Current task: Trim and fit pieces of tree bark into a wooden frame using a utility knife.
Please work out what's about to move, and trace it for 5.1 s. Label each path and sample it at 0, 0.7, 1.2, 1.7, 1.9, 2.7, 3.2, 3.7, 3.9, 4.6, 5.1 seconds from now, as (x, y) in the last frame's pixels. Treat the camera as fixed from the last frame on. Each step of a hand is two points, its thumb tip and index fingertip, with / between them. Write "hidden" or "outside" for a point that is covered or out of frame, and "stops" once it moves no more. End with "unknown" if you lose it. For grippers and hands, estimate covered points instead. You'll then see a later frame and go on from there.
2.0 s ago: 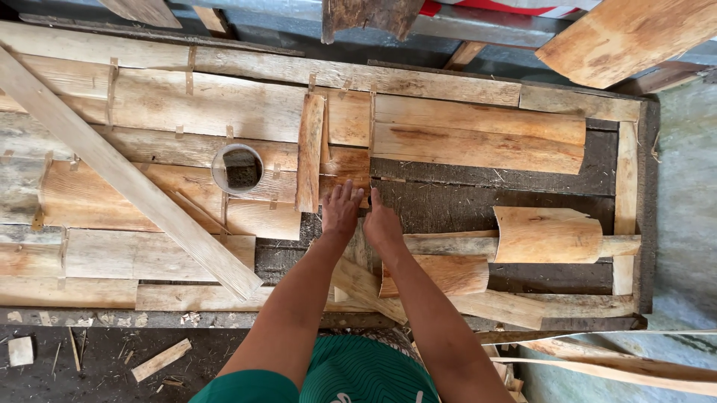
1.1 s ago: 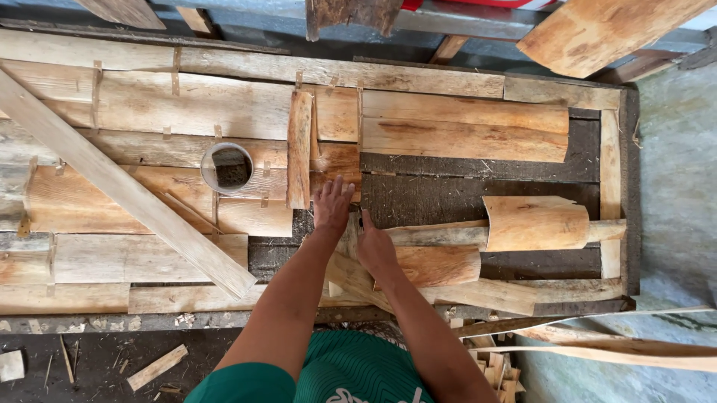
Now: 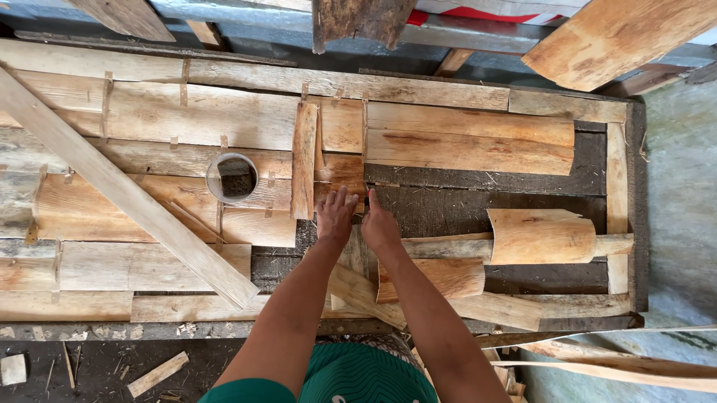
red utility knife: (369, 197) (367, 213) (369, 230) (370, 196) (369, 199) (366, 209) (366, 225) (369, 196) (367, 197) (366, 211) (371, 218)
right hand: (367, 214)/(375, 188) (366, 233)/(374, 206) (369, 243)/(377, 217) (368, 213)/(377, 187) (367, 213)/(376, 188) (365, 224)/(372, 200) (368, 245)/(374, 219) (369, 214)/(376, 189) (367, 213)/(374, 189) (364, 226)/(372, 202) (372, 232)/(378, 207)

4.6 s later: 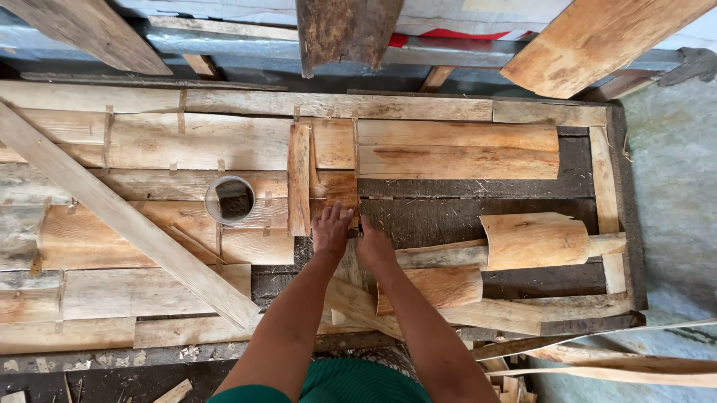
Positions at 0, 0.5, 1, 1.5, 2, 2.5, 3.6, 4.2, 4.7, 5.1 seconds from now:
red utility knife: (361, 225) (366, 231) (363, 211) (363, 238) (406, 218) (409, 211) (399, 203) (391, 202) (415, 214) (427, 220)
right hand: (360, 240)/(366, 216) (367, 245)/(372, 220) (363, 226)/(367, 204) (365, 255)/(370, 229) (412, 227)/(414, 224) (421, 219)/(418, 210) (416, 209)/(408, 198) (405, 207)/(399, 197) (424, 226)/(427, 211) (384, 225)/(385, 222)

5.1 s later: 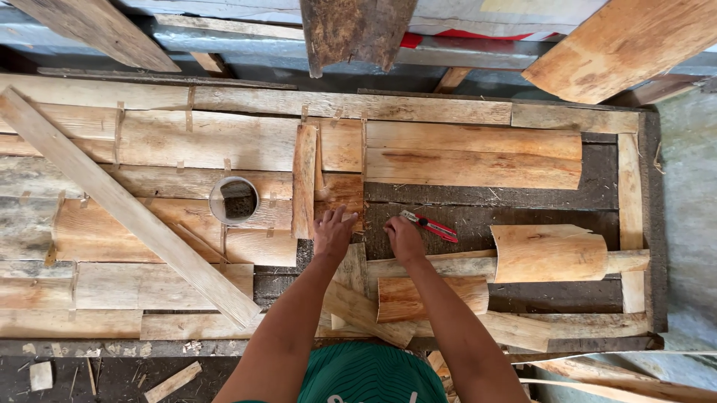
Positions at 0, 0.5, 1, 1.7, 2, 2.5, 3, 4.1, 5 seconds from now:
right hand: (386, 229)/(388, 225) (368, 203)/(371, 200) (363, 222)/(366, 210) (381, 218)/(381, 206) (385, 225)/(388, 211) (384, 222)/(388, 209) (376, 205)/(380, 195) (386, 205)/(385, 199) (375, 207)/(372, 199)

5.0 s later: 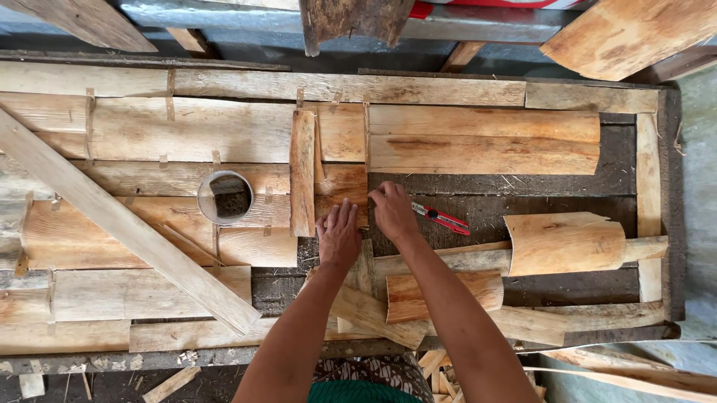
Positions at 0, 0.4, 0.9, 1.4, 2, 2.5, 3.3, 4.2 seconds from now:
red utility knife: (441, 218) (441, 218) (441, 218) (435, 213) (429, 196) (420, 194) (414, 197) (388, 195)
right hand: (378, 203)/(375, 194) (408, 197)/(407, 192) (398, 201)/(391, 193) (439, 222)/(441, 210) (440, 200)/(436, 195) (433, 195)/(429, 193) (426, 200)/(423, 198) (400, 199)/(396, 197)

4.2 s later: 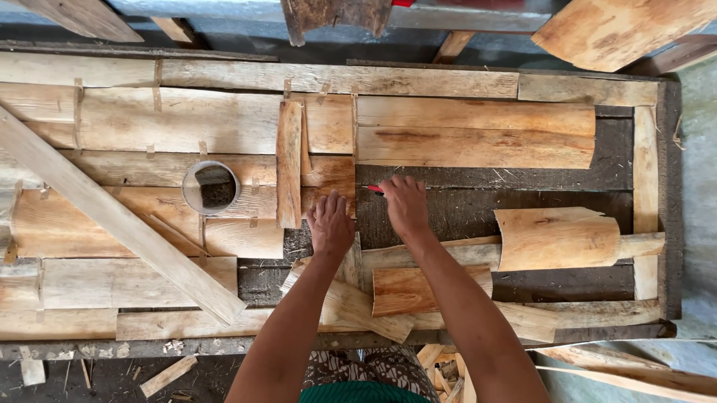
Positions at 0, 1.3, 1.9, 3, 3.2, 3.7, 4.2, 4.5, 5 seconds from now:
red utility knife: (375, 188) (366, 218) (367, 221) (401, 219) (401, 219) (391, 207) (401, 209) (376, 208) (362, 211)
narrow bark strip with brown streak: (289, 165) (289, 165) (289, 165) (290, 157) (291, 159) (250, 157) stops
left hand: (348, 218)/(341, 197) (334, 221)/(342, 199) (336, 219)/(342, 199) (316, 217)/(295, 191) (295, 214)/(288, 188) (281, 215)/(287, 202) (264, 231)/(265, 204) (282, 240)/(281, 216) (285, 238)/(284, 217)
right hand: (388, 192)/(384, 190) (364, 225)/(369, 211) (367, 232)/(373, 216) (347, 221)/(355, 199) (347, 220)/(355, 199) (386, 211)/(396, 197) (403, 220)/(410, 204) (377, 219)/(383, 202) (361, 223)/(369, 205)

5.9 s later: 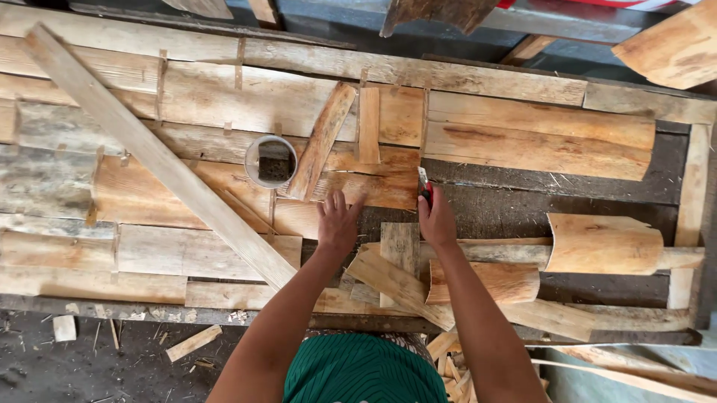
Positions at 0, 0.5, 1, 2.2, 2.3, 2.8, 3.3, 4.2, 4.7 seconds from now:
red utility knife: (426, 188) (401, 180) (392, 175) (396, 175) (397, 176) (396, 176) (412, 179) (395, 177) (401, 177)
left hand: (349, 221)/(361, 191) (382, 219)/(380, 189) (382, 219)/(380, 188) (378, 219)/(379, 187) stops
right hand: (420, 197)/(426, 193) (419, 189)/(402, 172) (420, 184)/(397, 170) (419, 179)/(400, 168) (420, 181)/(401, 169) (421, 182)/(401, 170) (440, 186)/(418, 174) (421, 186)/(400, 172) (429, 184)/(408, 174)

